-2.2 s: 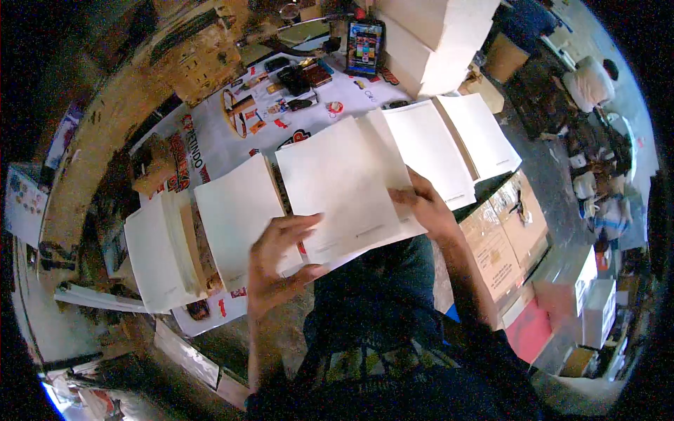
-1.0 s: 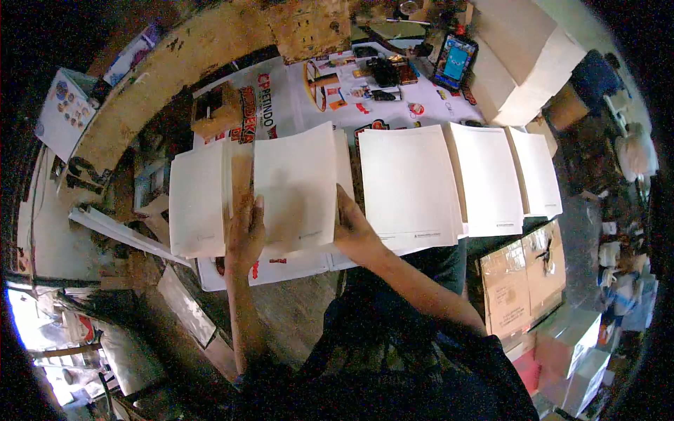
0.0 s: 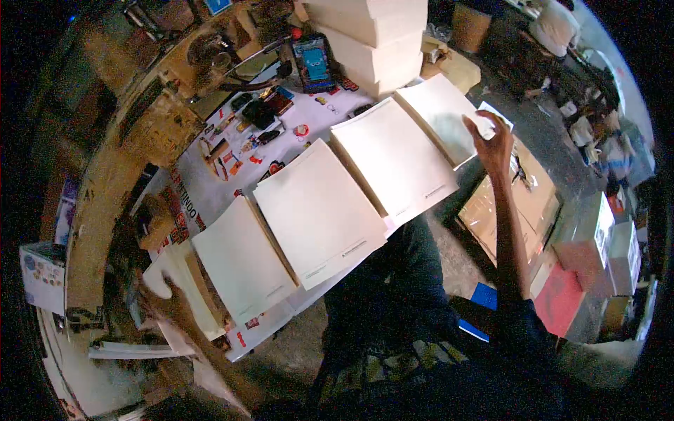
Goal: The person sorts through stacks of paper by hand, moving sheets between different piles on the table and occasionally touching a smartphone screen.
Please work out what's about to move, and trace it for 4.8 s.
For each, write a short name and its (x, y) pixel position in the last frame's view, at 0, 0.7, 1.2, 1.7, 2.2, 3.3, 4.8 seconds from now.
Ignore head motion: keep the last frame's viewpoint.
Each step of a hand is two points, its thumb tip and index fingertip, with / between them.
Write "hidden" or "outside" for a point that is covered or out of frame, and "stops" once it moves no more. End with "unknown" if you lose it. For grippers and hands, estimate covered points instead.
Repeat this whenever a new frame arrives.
bunch of white paper sheets: (442, 116) (481, 120) (405, 163) (408, 148) (329, 221) (212, 262) (245, 221)
left hand: (163, 276)/(144, 278) (427, 183)/(411, 179) (363, 261)/(342, 233) (316, 267)/(311, 259) (262, 293)/(252, 289) (197, 296)/(182, 285) (235, 247)/(210, 236)
right hand: (464, 120)/(478, 112) (522, 134)/(517, 125) (466, 145)/(455, 149) (441, 144)/(444, 130) (358, 205)/(367, 187) (278, 160)/(275, 127) (306, 170)/(300, 182)

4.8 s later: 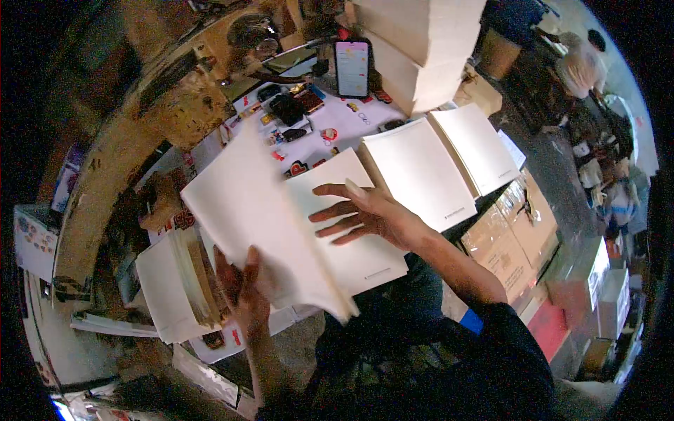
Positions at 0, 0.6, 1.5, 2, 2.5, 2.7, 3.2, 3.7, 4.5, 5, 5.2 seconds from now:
bunch of white paper sheets: (263, 221) (553, 154) (459, 174) (439, 187) (413, 197) (346, 230) (323, 220) (211, 263) (168, 287) stops
white paper sheet: hidden (252, 257) (252, 257) (252, 257) (252, 257) (252, 257) (203, 269) (188, 264) hidden hidden hidden
left hand: (254, 249)/(226, 232) (476, 215)/(462, 185) (452, 227)/(432, 209) (381, 280)/(371, 259) (307, 305)/(292, 276) (287, 300)/(276, 275) (191, 323)/(194, 306) (163, 298)/(154, 288) (165, 301)/(152, 291) (195, 247)/(167, 233) (405, 214)/(393, 186)
right hand: (350, 186)/(331, 192) (567, 172)/(568, 156) (480, 172)/(480, 158) (465, 191)/(464, 172) (452, 200)/(458, 174) (404, 227)/(409, 196) (354, 227)/(365, 195) (263, 245)/(262, 205) (356, 104)/(364, 85) (477, 119)/(487, 116) (500, 146)/(511, 143)

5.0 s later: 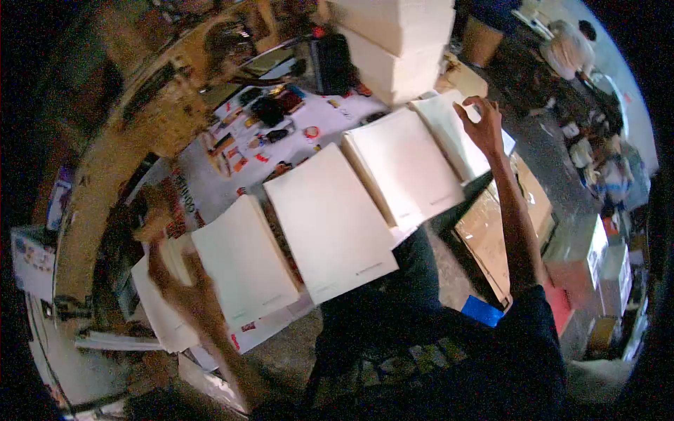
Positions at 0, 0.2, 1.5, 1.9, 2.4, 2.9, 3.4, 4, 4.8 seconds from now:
bunch of white paper sheets: (455, 132) (459, 132) (409, 163) (335, 217) (319, 219) (209, 282) (406, 172) (490, 155) (383, 175)
white paper sheet: (244, 258) (244, 258) (244, 258) (244, 258) (197, 282) (209, 284) hidden hidden hidden
left hand: (185, 252)/(156, 240) (387, 202)/(373, 175) (308, 277)/(304, 264) (286, 308)/(263, 276) (186, 327)/(190, 316) (202, 311)/(173, 292) (368, 193)/(348, 176) (433, 185)/(420, 181) (289, 288)/(278, 275)
right hand: (457, 103)/(468, 100) (484, 129)/(495, 125) (447, 162)/(447, 148) (384, 212)/(389, 184) (339, 232)/(344, 203) (250, 287)/(235, 258) (460, 198)/(454, 186) (518, 170)/(515, 156) (422, 189)/(425, 165)

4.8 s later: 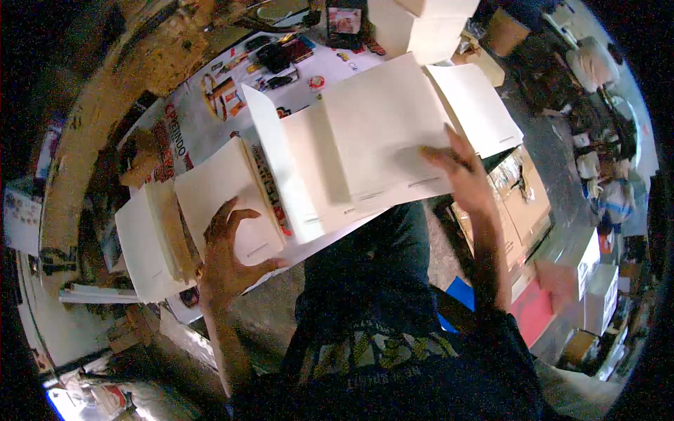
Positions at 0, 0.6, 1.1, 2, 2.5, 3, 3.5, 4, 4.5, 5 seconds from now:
bunch of white paper sheets: (388, 132) (315, 157) (179, 235) (149, 245) stops
bunch of white paper sheets: (476, 108) (476, 108) (476, 108) (476, 108) (476, 108) (470, 106) (483, 113) (472, 100) (496, 99) (415, 128)
white paper sheet: (226, 200) (176, 230) (172, 239) hidden hidden hidden hidden hidden hidden hidden
white paper sheet: hidden hidden hidden hidden hidden (427, 128) (413, 121) (396, 119) (385, 124) (419, 127)
left hand: (271, 240)/(261, 224) (167, 279)/(167, 264) (145, 255)/(134, 245) (144, 255)/(132, 247) (138, 257)/(126, 248) (284, 159)/(286, 145) (445, 166)/(430, 153) (385, 176)/(379, 167) (378, 182)/(369, 172) (433, 222)/(431, 157)
right hand: (429, 151)/(435, 129) (340, 175)/(352, 145) (225, 276)/(208, 237) (336, 15)/(332, 13) (340, 30)/(329, 24) (503, 119)/(517, 117) (517, 123)/(522, 118) (507, 114)/(512, 106) (541, 122)/(546, 110) (471, 115)/(461, 128)

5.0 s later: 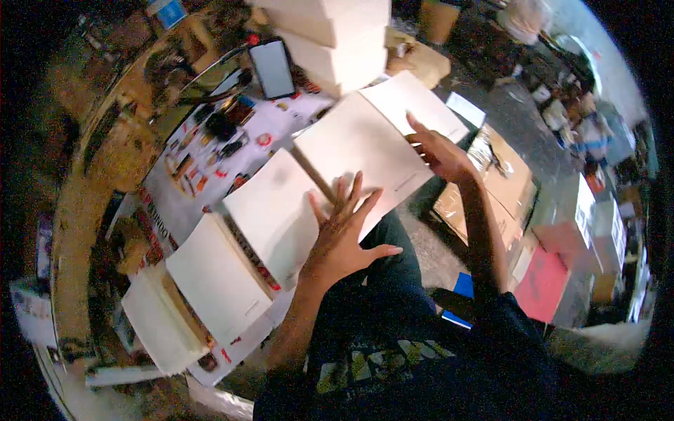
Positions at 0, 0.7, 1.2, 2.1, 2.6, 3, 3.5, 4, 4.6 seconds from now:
bunch of white paper sheets: (363, 156) (309, 208) (308, 201) (381, 155) (395, 156) (288, 220) (230, 246) (203, 277) (509, 132)
left hand: (396, 245)/(377, 185) (297, 222)/(277, 207) (296, 220)/(270, 206) (314, 219)/(303, 209) (289, 257)/(280, 251) (252, 313)/(224, 298) (175, 325)/(183, 314) (188, 309)/(151, 298) (424, 176)/(411, 160)
right hand: (407, 129)/(405, 142) (300, 100)/(301, 88) (284, 93)/(281, 80) (423, 153)/(427, 125) (430, 148)/(439, 130) (304, 187)/(313, 179) (247, 246)/(249, 213) (260, 247)/(247, 229) (542, 154)/(540, 131)

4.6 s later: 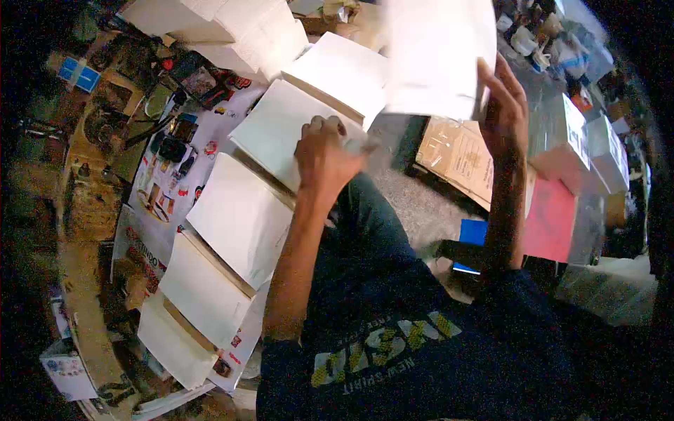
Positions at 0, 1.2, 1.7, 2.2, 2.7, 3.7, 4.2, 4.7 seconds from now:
bunch of white paper sheets: (439, 55) (306, 129) (278, 143) (238, 224) (199, 297) (172, 345) stops
bunch of white paper sheets: (339, 74) (339, 74) (339, 74) (339, 74) (339, 74) (339, 74) (375, 75) (393, 73)
left hand: (360, 133)/(340, 121) (288, 228)/(269, 221) (219, 312)/(206, 303) (203, 337)/(200, 335) (190, 331)/(187, 325) (141, 295)/(125, 292) (360, 141)/(334, 136) (353, 130)/(340, 124)
right hand: (487, 67)/(479, 43) (351, 104)/(348, 92) (314, 135)/(317, 105) (255, 227)/(246, 193) (213, 315)/(193, 281) (359, 59)/(371, 51) (404, 59)/(410, 51) (421, 63)/(422, 59)

